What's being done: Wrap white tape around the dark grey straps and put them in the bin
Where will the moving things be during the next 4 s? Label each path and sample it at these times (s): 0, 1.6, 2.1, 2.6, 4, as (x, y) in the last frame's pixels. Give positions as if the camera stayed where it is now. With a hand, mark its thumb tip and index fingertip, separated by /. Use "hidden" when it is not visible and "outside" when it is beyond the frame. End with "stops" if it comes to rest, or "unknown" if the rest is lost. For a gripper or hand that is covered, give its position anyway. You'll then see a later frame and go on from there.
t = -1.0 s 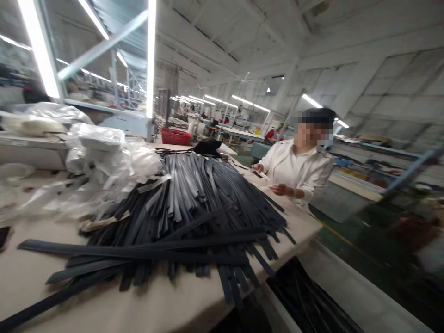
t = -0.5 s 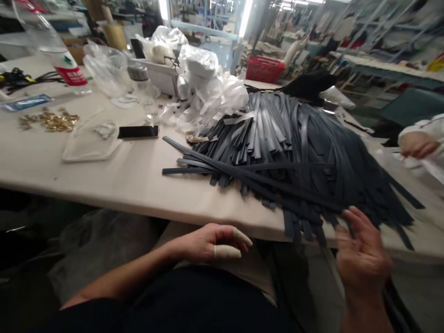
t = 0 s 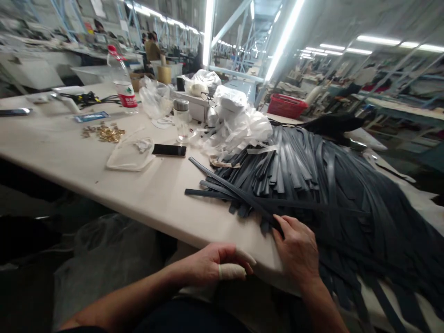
dark grey strap: (276, 224) (316, 244) (326, 267) (336, 290) (275, 289)
translucent white tape strip: (262, 150) (262, 150) (262, 152) (261, 180) (248, 202)
left hand: (247, 274)/(256, 265) outside/(288, 316) (264, 163)/(258, 164) (279, 202)/(276, 202) (277, 247)/(270, 250)
right hand: (275, 225)/(275, 215) (327, 261)/(298, 241) unknown

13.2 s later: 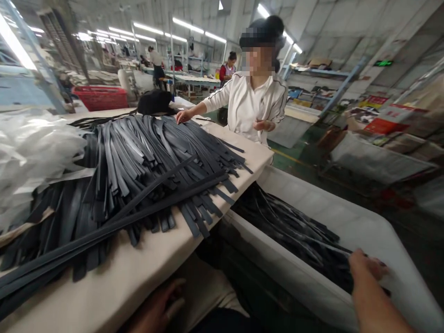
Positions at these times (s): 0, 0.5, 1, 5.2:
left hand: (181, 300)/(185, 283) (184, 291)/(187, 276) (186, 295)/(191, 278) outside/(41, 314)

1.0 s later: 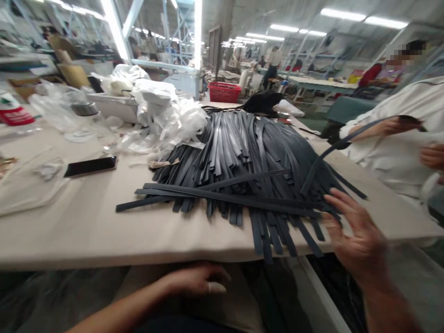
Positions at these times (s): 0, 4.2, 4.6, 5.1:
bunch of dark grey straps: hidden (172, 207) (185, 193) (190, 209)
dark grey strap: hidden hidden (173, 199) (178, 219)
translucent white tape strip: hidden (148, 213) (167, 299) (142, 263)
left hand: (225, 294)/(232, 283) (150, 235)/(163, 222) (159, 294)/(172, 276) (143, 234)/(151, 229)
right hand: (326, 210)/(327, 194) (156, 217)/(157, 220) (166, 204)/(167, 206) (177, 222)/(174, 232)

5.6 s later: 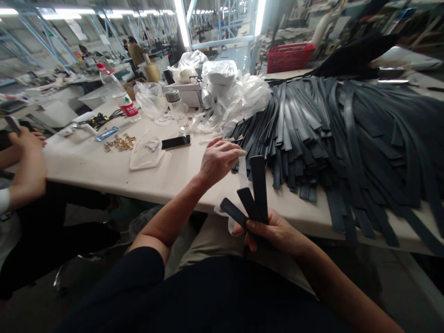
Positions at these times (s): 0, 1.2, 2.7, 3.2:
bunch of dark grey straps: (257, 203) (259, 173) (347, 238) (323, 235)
dark grey strap: (237, 216) (242, 175) (300, 235) (290, 231)
translucent white tape strip: (241, 176) (238, 198) (263, 193) (250, 191)
left hand: (241, 155)/(244, 156) (248, 205)/(249, 207) (282, 204)/(277, 210) (278, 210)/(274, 212)
right hand: (247, 220)/(236, 229) (246, 177)/(239, 183) (310, 239)/(300, 251) (299, 243)/(285, 245)

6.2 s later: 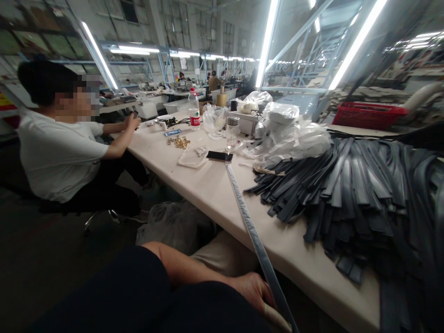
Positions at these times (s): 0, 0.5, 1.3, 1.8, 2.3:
dark grey strap: (271, 276) (322, 322) (310, 311) (273, 270) (271, 238)
translucent white tape strip: (248, 222) (258, 231) (276, 248) (264, 246) (282, 225)

